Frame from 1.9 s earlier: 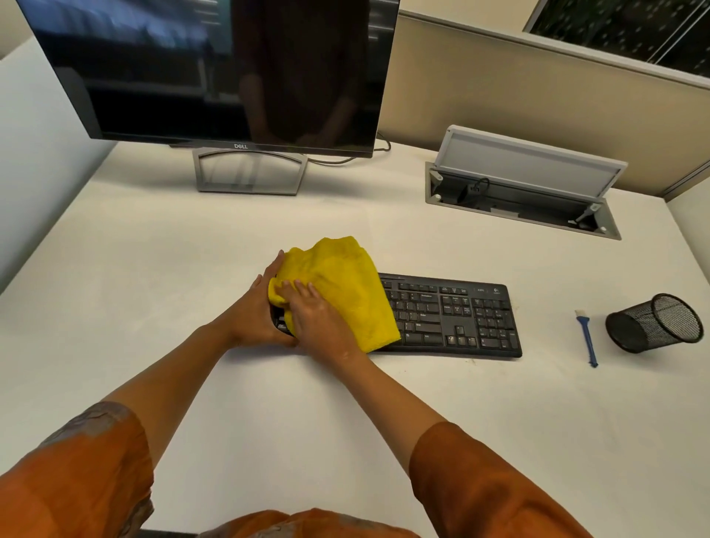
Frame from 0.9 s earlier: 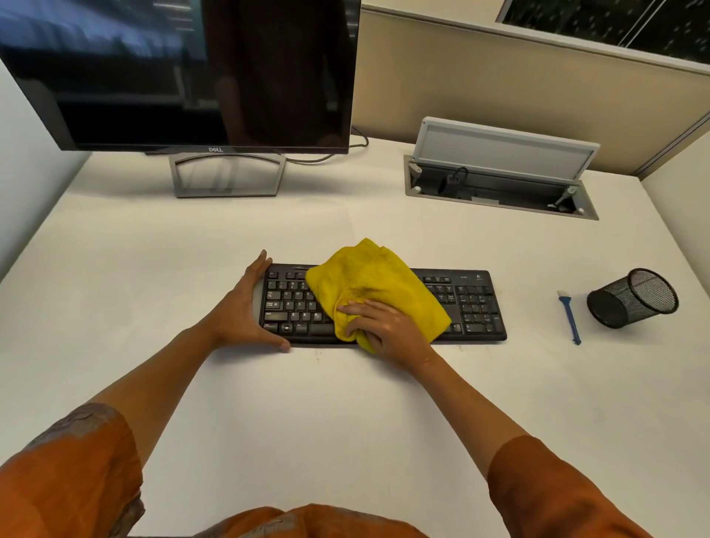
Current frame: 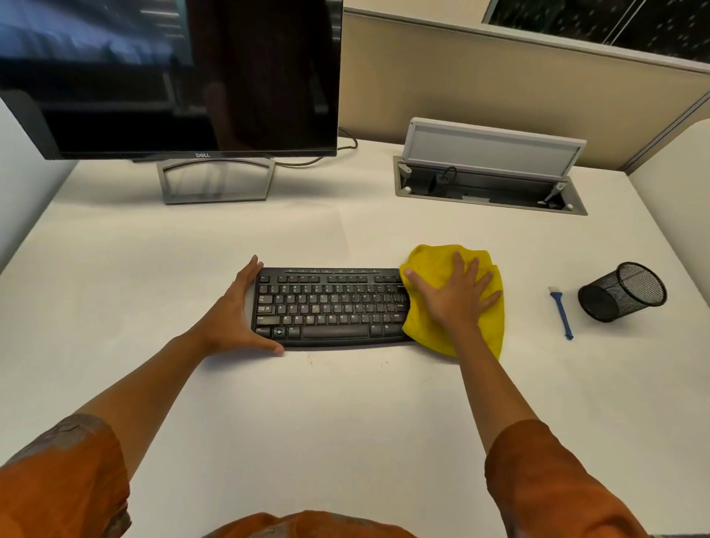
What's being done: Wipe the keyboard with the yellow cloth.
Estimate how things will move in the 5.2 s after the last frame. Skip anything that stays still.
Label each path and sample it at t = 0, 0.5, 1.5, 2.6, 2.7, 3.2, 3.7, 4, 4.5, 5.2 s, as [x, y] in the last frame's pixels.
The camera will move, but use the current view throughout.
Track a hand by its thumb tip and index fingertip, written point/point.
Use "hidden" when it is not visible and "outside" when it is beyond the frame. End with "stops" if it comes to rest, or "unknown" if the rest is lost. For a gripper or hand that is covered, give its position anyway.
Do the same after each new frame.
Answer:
yellow cloth: [455, 300] [456, 300] [328, 294] [388, 299] [409, 298] [459, 298] [468, 298] [472, 295] [540, 285] [504, 356]
left hand: [283, 353]/[260, 258] [285, 351]/[262, 259] [283, 350]/[254, 254] [283, 352]/[258, 258] [284, 352]/[259, 258] [285, 352]/[261, 257] [323, 342]/[303, 253] [391, 347]/[382, 262] [389, 348]/[389, 262] [387, 348]/[398, 267]
right hand: [409, 271]/[456, 257] [418, 272]/[428, 266] [278, 303]/[270, 282] [361, 317]/[347, 298] [378, 312]/[367, 291] [438, 299]/[432, 280] [429, 305]/[454, 270] [457, 292]/[458, 275] [562, 289]/[563, 282] [470, 334]/[516, 313]

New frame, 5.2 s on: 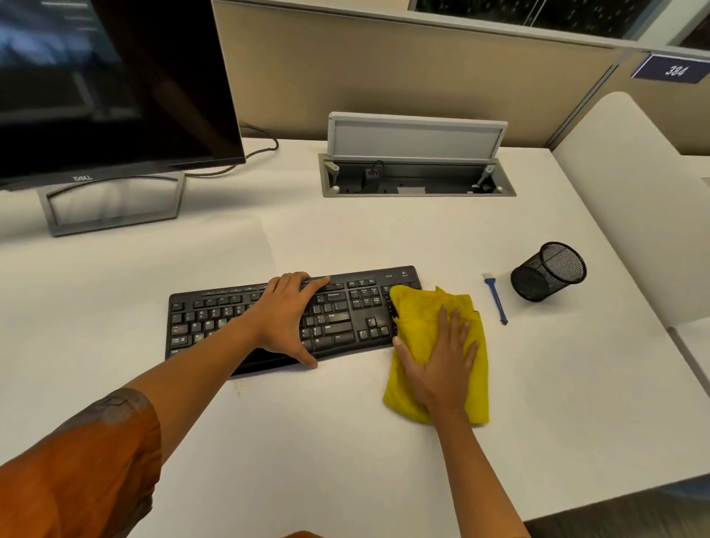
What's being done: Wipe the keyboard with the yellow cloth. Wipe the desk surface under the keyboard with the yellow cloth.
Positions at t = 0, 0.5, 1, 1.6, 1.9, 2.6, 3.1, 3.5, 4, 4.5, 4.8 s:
yellow cloth: [438, 355] [454, 347] [433, 305] [296, 319] [238, 341] [278, 398] [371, 391] [409, 399] [425, 405] [411, 416] [415, 435]
black keyboard: [297, 318] [307, 283] [295, 232] [279, 232] [270, 243] [274, 271] [293, 301] [292, 319] stops
left hand: [319, 365]/[326, 276] [316, 331]/[327, 241] [292, 279]/[299, 186] [273, 281]/[282, 182] [269, 293]/[281, 191] [284, 322]/[291, 223] [303, 351]/[308, 256] [308, 366]/[317, 271] [426, 371]/[413, 349] [412, 441]/[387, 373] [424, 461]/[394, 386]
right hand: [403, 337]/[448, 309] [465, 324]/[467, 330] [417, 282]/[429, 283] [258, 307]/[261, 285] [212, 347]/[195, 323] [280, 417]/[254, 430] [371, 407]/[348, 422] [408, 412]/[383, 426] [412, 431]/[382, 419] [419, 402]/[414, 361] [426, 469]/[419, 386]

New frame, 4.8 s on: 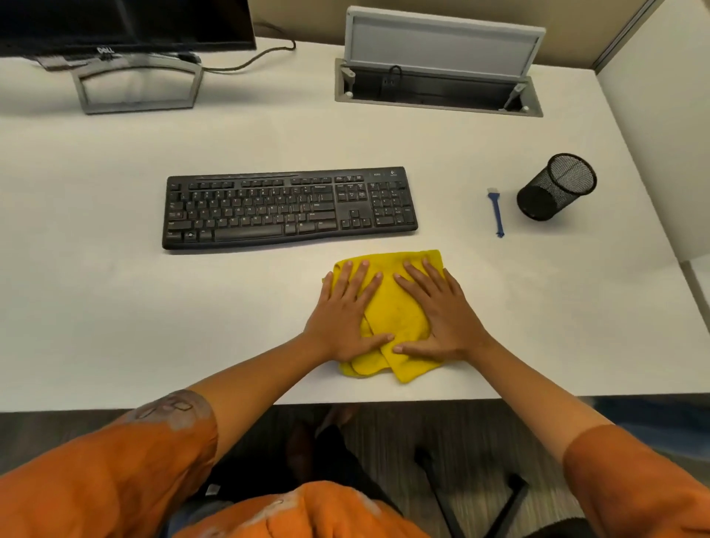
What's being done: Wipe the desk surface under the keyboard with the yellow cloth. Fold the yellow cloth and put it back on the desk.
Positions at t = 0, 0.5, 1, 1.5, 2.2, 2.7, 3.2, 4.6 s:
yellow cloth: [390, 314] [416, 360] [474, 435] [479, 359] [520, 358] [529, 341] [562, 307] [572, 307]
left hand: [393, 333]/[378, 274] [411, 377]/[414, 329] [443, 442]/[468, 397] [429, 362]/[458, 316] [508, 351]/[492, 309] [498, 300]/[490, 289] [546, 264]/[535, 237] [539, 326]/[539, 283]
right hand: [395, 342]/[400, 274] [432, 366]/[427, 332] [484, 439]/[482, 408] [523, 329]/[500, 313] [562, 333]/[552, 299] [573, 310]/[584, 294] [600, 273]/[622, 254] [565, 323]/[590, 320]

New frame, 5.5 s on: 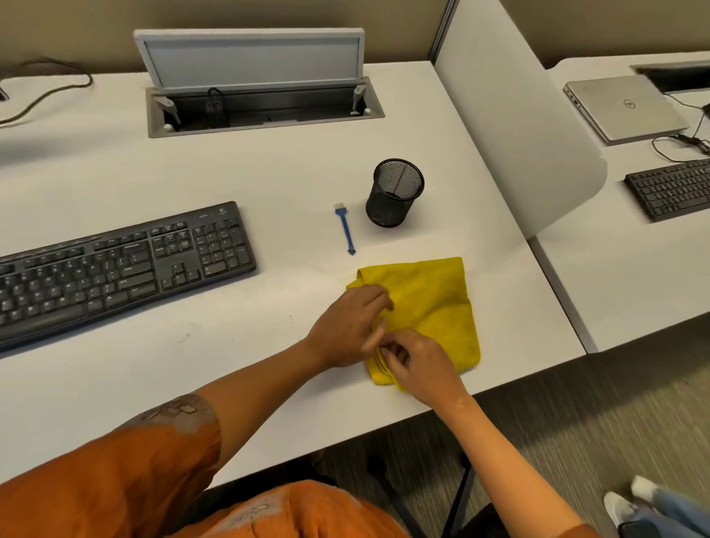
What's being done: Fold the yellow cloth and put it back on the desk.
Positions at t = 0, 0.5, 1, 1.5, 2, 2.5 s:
small blue brush: [345, 228] [345, 228] [345, 228] [343, 225] [335, 211] [391, 165]
left hand: [386, 317]/[390, 307] [399, 358]/[381, 279] [376, 306]/[339, 248] [331, 273]/[302, 230] [333, 276]/[302, 230] [331, 279]/[302, 230]
right hand: [384, 349]/[383, 348] [397, 309]/[424, 270] [389, 252]/[397, 240] [340, 228]/[349, 226] [342, 218]/[339, 208] [393, 171]/[390, 165]

